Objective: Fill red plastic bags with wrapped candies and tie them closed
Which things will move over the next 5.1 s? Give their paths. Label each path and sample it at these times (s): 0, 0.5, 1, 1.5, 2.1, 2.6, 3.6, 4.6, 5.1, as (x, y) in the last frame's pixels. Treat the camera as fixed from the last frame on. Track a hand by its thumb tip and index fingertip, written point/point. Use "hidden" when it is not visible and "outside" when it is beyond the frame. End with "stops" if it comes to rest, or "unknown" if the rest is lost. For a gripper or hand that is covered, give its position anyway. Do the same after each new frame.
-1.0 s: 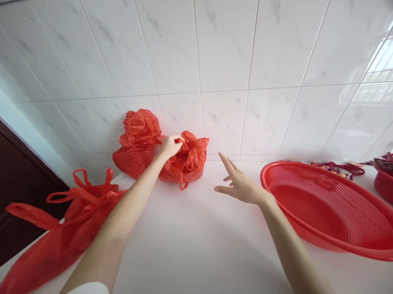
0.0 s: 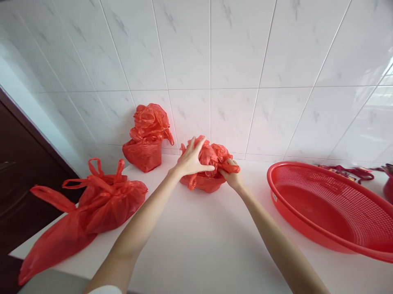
red plastic bag stuffed with spare bags: (207, 169) (203, 167) (194, 166) (195, 154) stops
thin translucent red plastic bag: hidden (193, 143) (193, 130) (228, 196) (237, 191) (256, 167) (265, 205) (249, 197) (248, 200)
crumpled red plastic bag with loop handles: hidden hidden hidden hidden (219, 200) (220, 217) (203, 195) stops
left hand: (209, 166)/(204, 142) (186, 140)/(184, 138) (174, 132)/(175, 137) (224, 177)/(218, 173) (215, 181)/(214, 166) (232, 224)/(243, 207) (269, 210)/(266, 192) (242, 196)/(245, 191) (249, 223)/(256, 220)

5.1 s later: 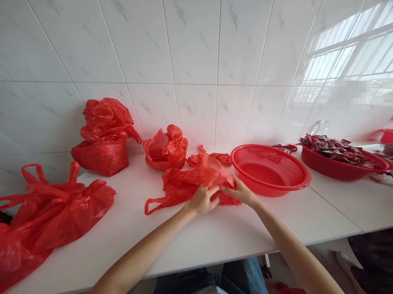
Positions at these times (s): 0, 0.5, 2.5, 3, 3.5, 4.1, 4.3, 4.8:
thin translucent red plastic bag: (216, 178) (217, 186) hidden (218, 195) (219, 193) (222, 197) (223, 194) (226, 198)
left hand: (218, 196)/(224, 192) (214, 193)/(220, 185) unknown

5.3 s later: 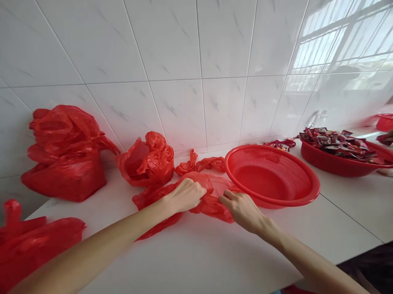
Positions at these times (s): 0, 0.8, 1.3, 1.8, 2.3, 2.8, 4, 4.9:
thin translucent red plastic bag: (212, 196) (207, 192) (195, 197) (202, 195) (196, 189) (196, 219) (202, 210) (203, 195)
crumpled red plastic bag with loop handles: (157, 206) (157, 206) (157, 206) (157, 206) (157, 206) (158, 205) (188, 161) (188, 161)
left hand: (192, 196)/(195, 202) (190, 191)/(191, 185) (162, 181)/(156, 167) (188, 196)/(188, 203) (173, 202)/(178, 201) (168, 210)/(170, 206) (210, 207)/(213, 215) (195, 201)/(192, 196)
right hand: (234, 204)/(226, 208) (218, 200)/(226, 212) (219, 210)/(220, 192) (217, 212)/(222, 210) (223, 199)/(224, 205) (237, 234)/(237, 224) (230, 225)/(231, 221) (216, 197)/(217, 205)

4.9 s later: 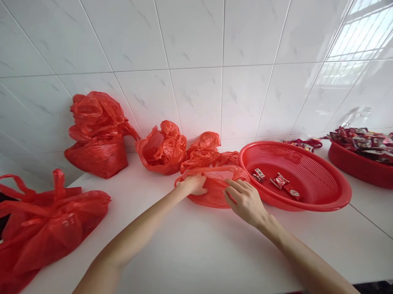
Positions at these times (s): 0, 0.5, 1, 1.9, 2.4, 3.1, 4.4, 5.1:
thin translucent red plastic bag: (214, 186) (215, 178) (215, 188) stops
handful of red wrapped candies: (278, 181) (278, 181) (278, 181) (278, 181) (278, 181) (278, 181) (257, 175) (298, 185)
left hand: (206, 191)/(202, 186) (211, 195)/(212, 176) (211, 187)/(214, 185) (213, 195)/(210, 178) (209, 189)/(210, 185) (204, 193)/(211, 183) (237, 236)/(243, 240) (236, 234)/(243, 238)
right hand: (227, 189)/(227, 197) (221, 189)/(221, 181) (227, 194)/(229, 183) (226, 197)/(229, 184) (229, 190)/(231, 184) (222, 198)/(223, 193) (259, 187)/(248, 172) (289, 184)/(286, 183)

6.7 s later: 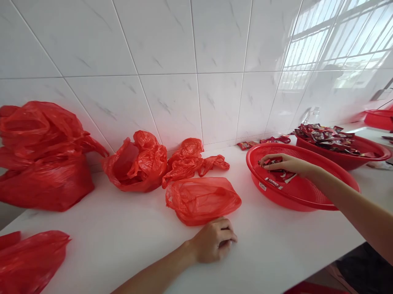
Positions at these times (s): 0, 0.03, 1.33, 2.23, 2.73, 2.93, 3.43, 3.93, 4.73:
handful of red wrapped candies: (276, 169) (277, 168) (222, 212) (216, 207) (216, 204) (216, 203) (216, 207) (215, 209) (206, 214)
left hand: (228, 242)/(237, 245) (228, 242)/(237, 244) (202, 199)/(204, 197) (196, 192)/(197, 193) (196, 192)/(198, 194) (194, 191)/(196, 193) (206, 202)/(206, 202) (207, 200)/(203, 211) (204, 196)/(198, 210)
right hand: (261, 168)/(262, 167) (262, 166)/(262, 165) (216, 199)/(204, 199) (210, 200)/(205, 198) (211, 196)/(208, 196) (216, 187)/(216, 196) (216, 186)/(213, 201) (213, 192)/(212, 202) (203, 212)/(214, 219)

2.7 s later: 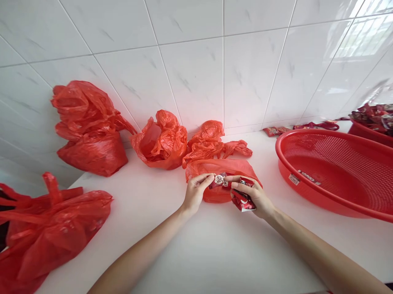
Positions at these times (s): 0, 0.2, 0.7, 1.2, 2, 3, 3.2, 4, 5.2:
handful of red wrapped candies: (237, 191) (237, 190) (236, 193) (236, 196) (227, 199) (230, 194) (231, 198) (217, 183) (222, 184)
left hand: (215, 175)/(217, 178) (213, 174)/(215, 177) (224, 186)/(224, 186) (226, 185)/(222, 195) (223, 181)/(216, 194) (221, 188)/(223, 185) (233, 199)/(233, 202) (214, 178)/(215, 186) (221, 180)/(221, 184)
right hand: (231, 182)/(227, 180) (238, 173)/(236, 182) (238, 172)/(232, 187) (233, 177)/(231, 187) (222, 196)/(232, 204) (238, 172)/(232, 189) (239, 172)/(234, 186) (230, 188)/(230, 181) (227, 186)/(227, 179)

